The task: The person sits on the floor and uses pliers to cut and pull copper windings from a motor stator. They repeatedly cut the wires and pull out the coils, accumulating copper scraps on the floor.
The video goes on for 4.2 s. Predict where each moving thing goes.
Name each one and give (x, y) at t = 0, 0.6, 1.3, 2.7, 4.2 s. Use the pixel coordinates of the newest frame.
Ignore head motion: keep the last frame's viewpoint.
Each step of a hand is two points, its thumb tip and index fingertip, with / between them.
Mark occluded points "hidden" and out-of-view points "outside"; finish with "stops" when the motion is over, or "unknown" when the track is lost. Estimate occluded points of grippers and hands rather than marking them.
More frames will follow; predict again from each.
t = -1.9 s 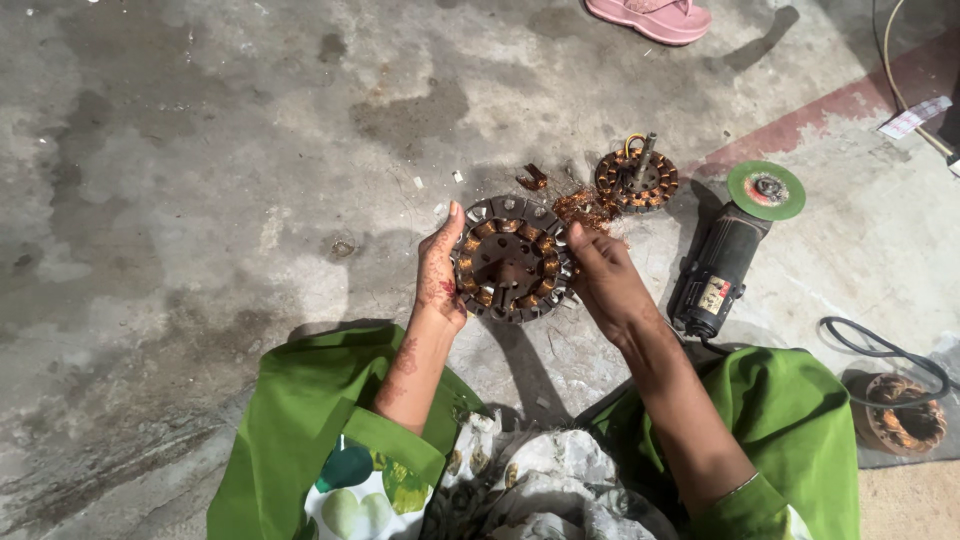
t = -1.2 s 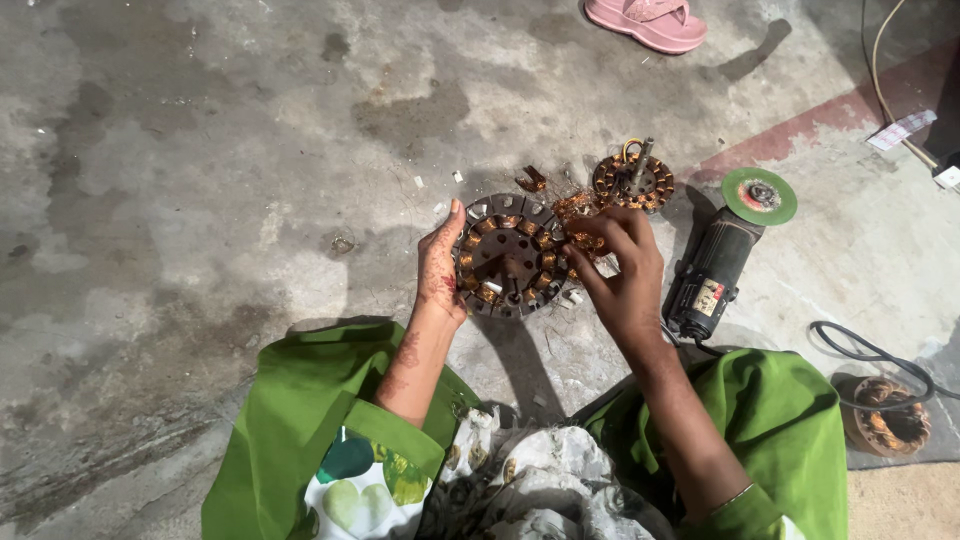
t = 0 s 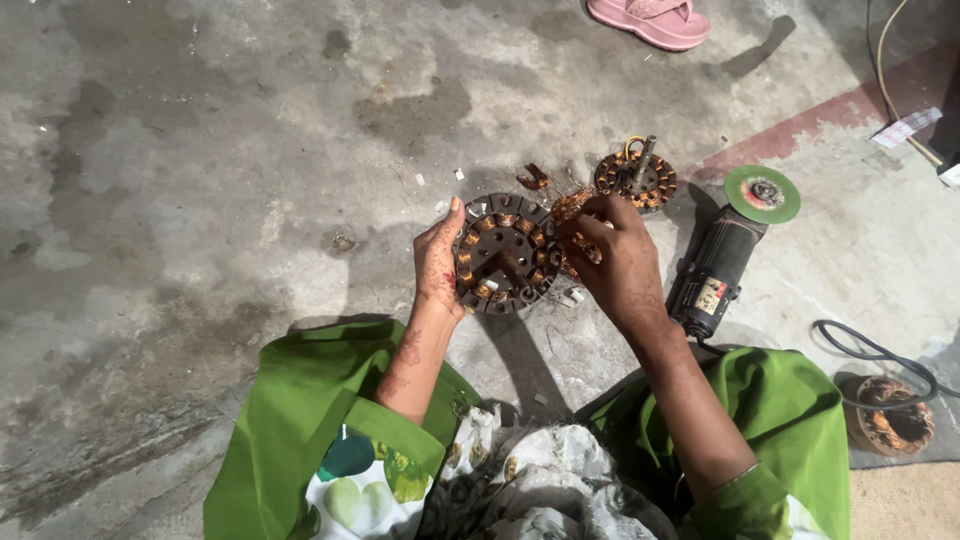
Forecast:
left hand: (456, 200)/(478, 209) (456, 197)/(474, 211) (451, 203)/(468, 217) (439, 199)/(471, 206) (449, 209)/(454, 216)
right hand: (564, 247)/(565, 231) (577, 240)/(567, 227) (603, 253)/(595, 236) (561, 255)/(578, 244) (586, 245)/(595, 241)

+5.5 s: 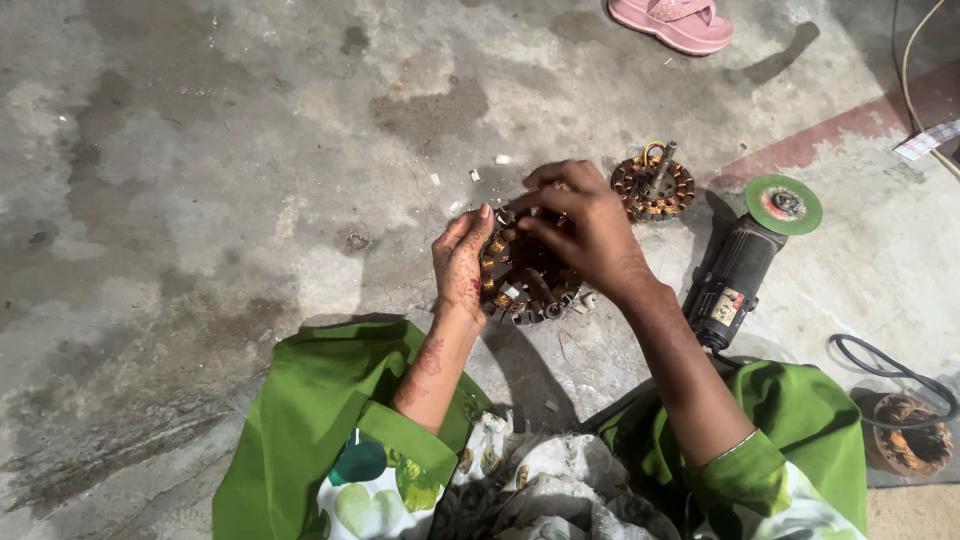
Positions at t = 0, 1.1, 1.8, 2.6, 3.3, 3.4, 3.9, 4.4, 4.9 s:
motor stator with inner ring of copper coils: (528, 266) (522, 258) (529, 258) (523, 265) (518, 268) (505, 248) (495, 247) (503, 252) (510, 251)
left hand: (487, 209)/(494, 210) (471, 210)/(470, 221) (479, 215)/(486, 232) (490, 231)/(491, 225) (475, 222)/(474, 214) (451, 218)/(453, 219) (428, 216)/(451, 222) (439, 214)/(465, 220) (446, 207)/(464, 212)
right hand: (523, 224)/(519, 203) (557, 199)/(571, 158) (572, 239)/(542, 256) (519, 241)/(517, 225) (525, 210)/(523, 215) (562, 161)/(555, 171) (652, 139)/(641, 90) (522, 288)/(528, 277) (514, 294)/(522, 287)

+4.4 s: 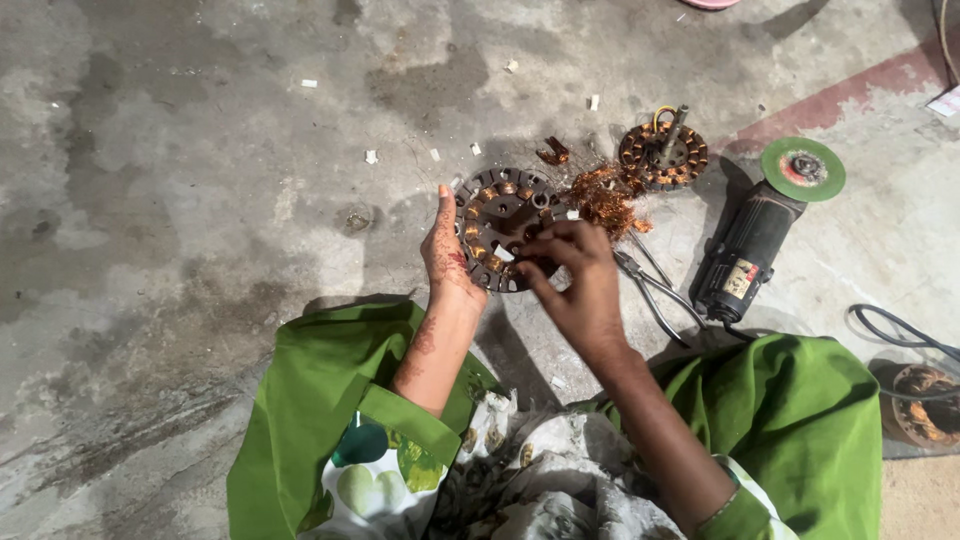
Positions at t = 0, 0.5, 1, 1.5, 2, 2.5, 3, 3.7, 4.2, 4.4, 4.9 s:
motor stator with inner ring of copper coils: (507, 226) (514, 225) (531, 236) (536, 235) (527, 225) (521, 239) (520, 243) (520, 243) (519, 243) (518, 244) (516, 252)
left hand: (439, 189)/(467, 195) (446, 182)/(466, 187) (458, 174)/(471, 188) (463, 196)/(485, 197) (463, 189)/(474, 192) (471, 189)/(485, 206) (468, 192)/(479, 198) (467, 189)/(477, 204) (468, 187)/(477, 198) (467, 188)/(477, 201) (474, 193)/(478, 198)
right hand: (527, 263)/(532, 251) (518, 269)/(526, 262) (588, 200)/(572, 205) (598, 224)/(571, 213) (554, 174)/(554, 163) (497, 189)/(501, 185) (500, 198)/(507, 179) (496, 200)/(503, 185) (494, 207)/(504, 184) (492, 201)/(501, 186) (495, 202)/(502, 191)

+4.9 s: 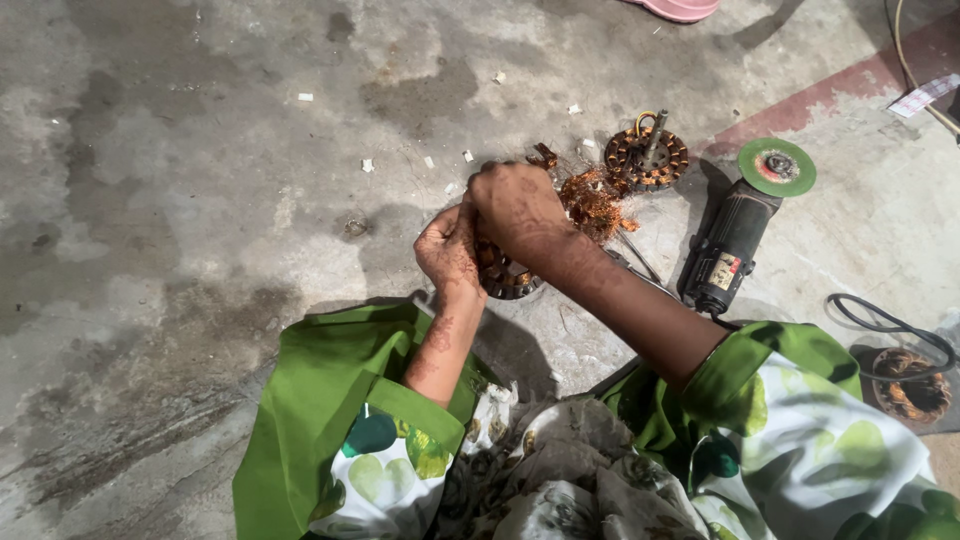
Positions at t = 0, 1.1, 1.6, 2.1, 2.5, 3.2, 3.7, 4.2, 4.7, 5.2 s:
motor stator with inner ring of copper coils: (509, 255) (521, 253) (515, 240) (522, 251) (521, 249) (515, 236) (517, 233) (524, 236) (526, 237) (513, 229)
left hand: (466, 199)/(470, 204) (480, 200)/(479, 199) (463, 196)/(461, 207) (478, 195)/(477, 205) (486, 199)/(485, 199) (462, 193)/(460, 197) (462, 188)/(464, 197) (467, 185)/(474, 195) (463, 187)/(472, 198) (441, 188)/(459, 201)
right hand: (486, 207)/(492, 197) (498, 210)/(514, 195) (560, 133)/(557, 117) (505, 215)/(514, 209) (505, 216)/(512, 204) (624, 142)/(608, 101) (543, 211)/(535, 187) (536, 206)/(546, 179) (548, 206)/(551, 175) (539, 276)/(563, 217)

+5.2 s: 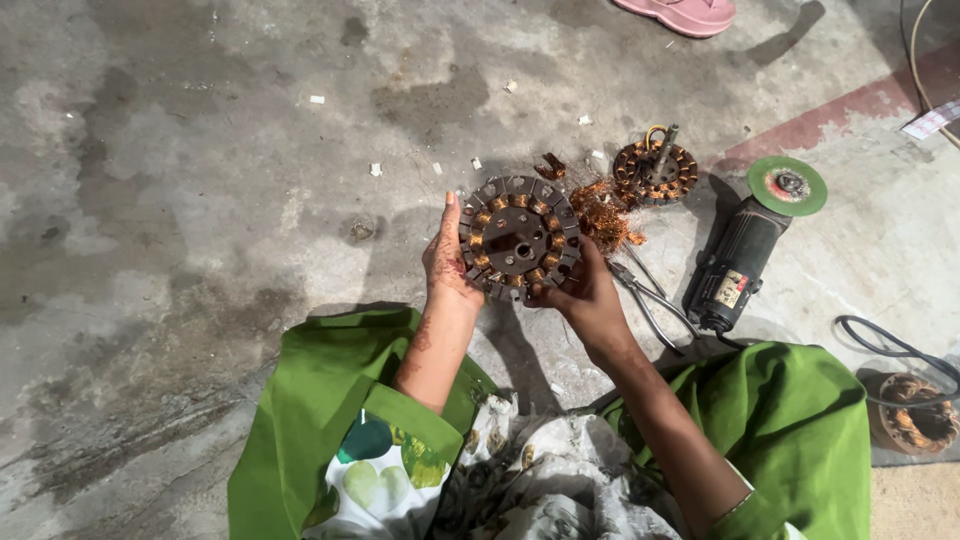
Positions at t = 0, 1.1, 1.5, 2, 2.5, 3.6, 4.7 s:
motor stator with inner ring of copper coils: (519, 239) (474, 206) (463, 203) (462, 209) (465, 211) (490, 230) (497, 234)
left hand: (448, 195)/(466, 208) (405, 194)/(447, 185) (396, 196)/(438, 181) (395, 203)/(433, 189) (398, 202)/(434, 189) (426, 212)/(458, 206) (440, 207)/(463, 207)
right hand: (543, 287)/(570, 228) (532, 226)/(521, 236) (526, 221)/(515, 237) (497, 244)/(514, 218) (511, 235)/(520, 225) (534, 259)/(540, 256) (535, 272)/(549, 252)

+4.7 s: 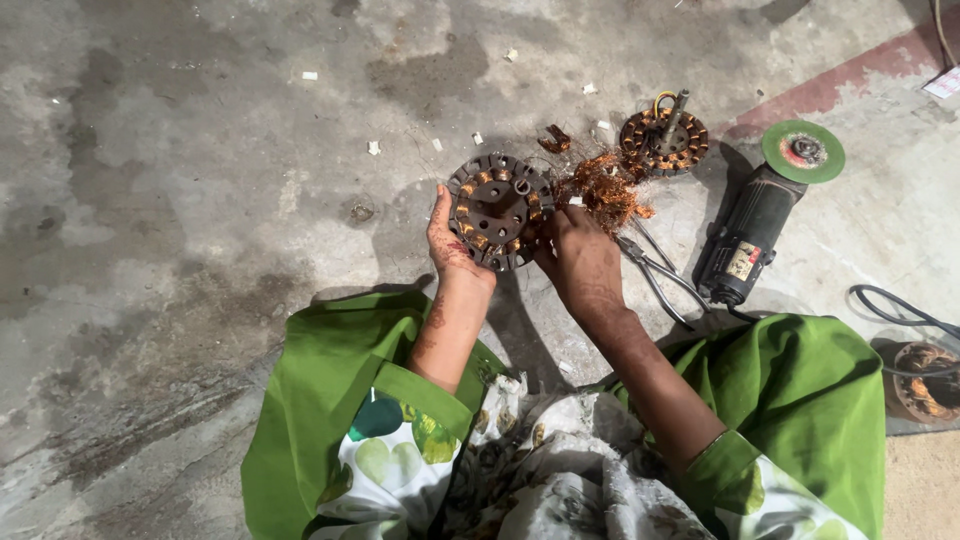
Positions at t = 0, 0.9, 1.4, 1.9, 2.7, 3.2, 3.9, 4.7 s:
motor stator with inner ring of copper coils: (499, 212) (503, 210) (514, 217) (484, 261) (402, 214) (375, 194) (405, 201) (411, 205)
pile of copper wire scraps: (603, 189) (603, 189) (603, 189) (603, 189) (571, 199) (563, 208) (505, 211) (534, 156)
left hand: (440, 185)/(464, 185) (448, 181)/(460, 186) (457, 183)/(481, 187) (452, 216)/(455, 231) (339, 203)/(367, 193) (299, 199)/(328, 180) (335, 207)/(364, 183) (342, 210)/(372, 189)
right hand: (540, 250)/(554, 228) (549, 271)/(554, 266) (608, 253)/(602, 234) (649, 246)/(648, 229) (521, 255)/(547, 188) (578, 226)/(579, 201) (474, 291)/(478, 247) (498, 213)/(528, 152)

